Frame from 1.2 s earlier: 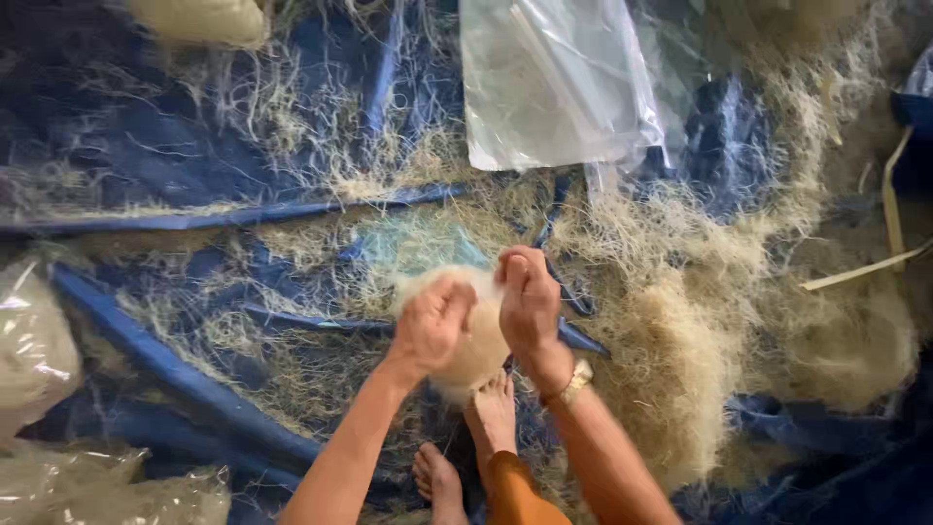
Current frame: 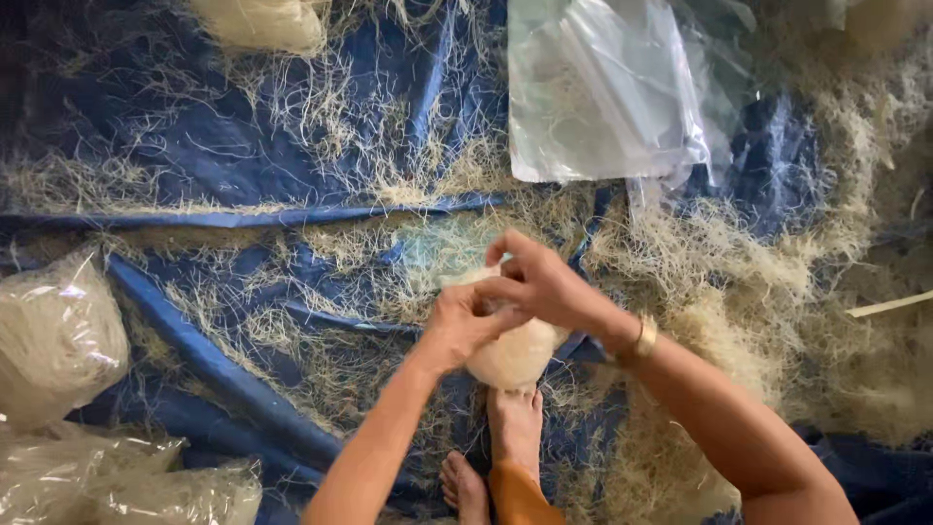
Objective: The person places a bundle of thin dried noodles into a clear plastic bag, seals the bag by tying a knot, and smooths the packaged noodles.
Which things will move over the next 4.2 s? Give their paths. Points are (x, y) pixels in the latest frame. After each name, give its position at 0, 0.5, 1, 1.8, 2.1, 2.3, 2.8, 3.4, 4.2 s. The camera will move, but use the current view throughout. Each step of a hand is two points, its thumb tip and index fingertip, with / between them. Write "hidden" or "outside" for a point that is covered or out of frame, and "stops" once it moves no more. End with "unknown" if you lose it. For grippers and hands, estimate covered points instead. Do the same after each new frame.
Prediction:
clear plastic bag of dried noodles: (510, 332) (495, 315) (477, 326) (449, 342) (458, 335) (457, 304) (463, 301) (482, 295) (490, 318)
left hand: (520, 325)/(522, 315) (501, 304)/(495, 298) (481, 327)/(475, 324) (456, 306)/(467, 300) (468, 323)/(474, 312) (477, 332)/(482, 322) (458, 317)/(466, 307) (493, 338)/(508, 337) (498, 316)/(499, 301)
right hand: (486, 296)/(492, 274) (514, 314)/(517, 300) (490, 294)/(477, 272) (465, 326)/(462, 325) (472, 312)/(465, 315) (486, 302)/(482, 305) (487, 290)/(484, 301) (506, 279)/(506, 291) (505, 302)/(504, 308)

